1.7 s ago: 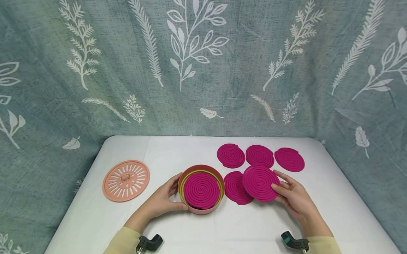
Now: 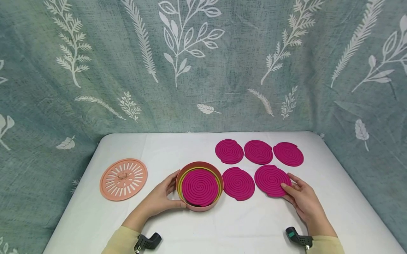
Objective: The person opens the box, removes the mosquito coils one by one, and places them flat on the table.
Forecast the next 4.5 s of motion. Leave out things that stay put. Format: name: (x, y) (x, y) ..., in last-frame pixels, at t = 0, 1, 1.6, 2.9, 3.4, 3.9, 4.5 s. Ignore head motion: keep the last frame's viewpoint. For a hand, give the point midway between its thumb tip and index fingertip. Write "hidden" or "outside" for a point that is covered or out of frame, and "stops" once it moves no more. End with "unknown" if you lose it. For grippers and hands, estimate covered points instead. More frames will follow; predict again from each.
right hand: (287, 176) (296, 178) (299, 177) (257, 158) (231, 157) (211, 161) (201, 167)

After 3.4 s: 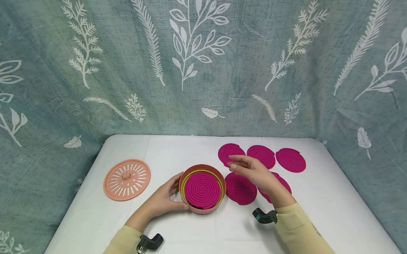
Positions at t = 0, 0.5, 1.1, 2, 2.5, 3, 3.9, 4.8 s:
magenta mosquito coil: (203, 190) (203, 190) (203, 191) (202, 191) (201, 190) (202, 190) (203, 185) (219, 174)
right hand: (234, 161) (214, 165) (204, 170) (207, 164) (209, 166) (211, 174) (215, 171) (234, 163)

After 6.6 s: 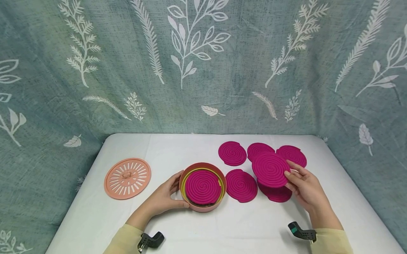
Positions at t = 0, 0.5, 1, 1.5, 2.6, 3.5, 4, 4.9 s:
magenta mosquito coil: (271, 170) (282, 173) (291, 176) (306, 179) (310, 186) stops
right hand: (287, 165) (297, 169) (307, 174) (321, 178) (328, 186) (337, 189) (337, 186) (304, 173)

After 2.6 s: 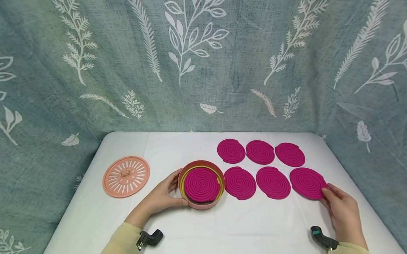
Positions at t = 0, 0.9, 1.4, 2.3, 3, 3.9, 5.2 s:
right hand: (326, 183) (335, 186) (335, 183) (302, 170) (267, 157) (227, 156) (202, 168)

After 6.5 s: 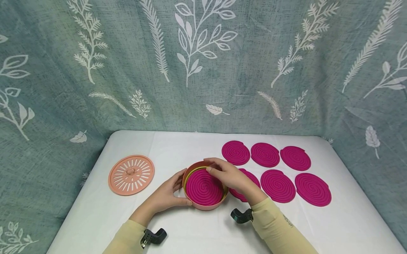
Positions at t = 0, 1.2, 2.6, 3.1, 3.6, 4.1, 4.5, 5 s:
magenta mosquito coil: (205, 187) (203, 187) (213, 177) (228, 179) (243, 187) (250, 201) (251, 211) (249, 223)
right hand: (209, 163) (213, 170) (229, 165) (245, 168) (259, 176) (267, 190) (267, 199) (263, 207)

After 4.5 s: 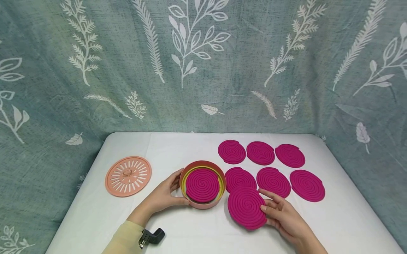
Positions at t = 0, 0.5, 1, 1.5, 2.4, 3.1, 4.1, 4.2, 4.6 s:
magenta mosquito coil: (248, 208) (246, 220) (246, 223) (249, 223) (246, 225) stops
right hand: (263, 196) (260, 204) (260, 206) (266, 205) (272, 199) (252, 169) (210, 163) stops

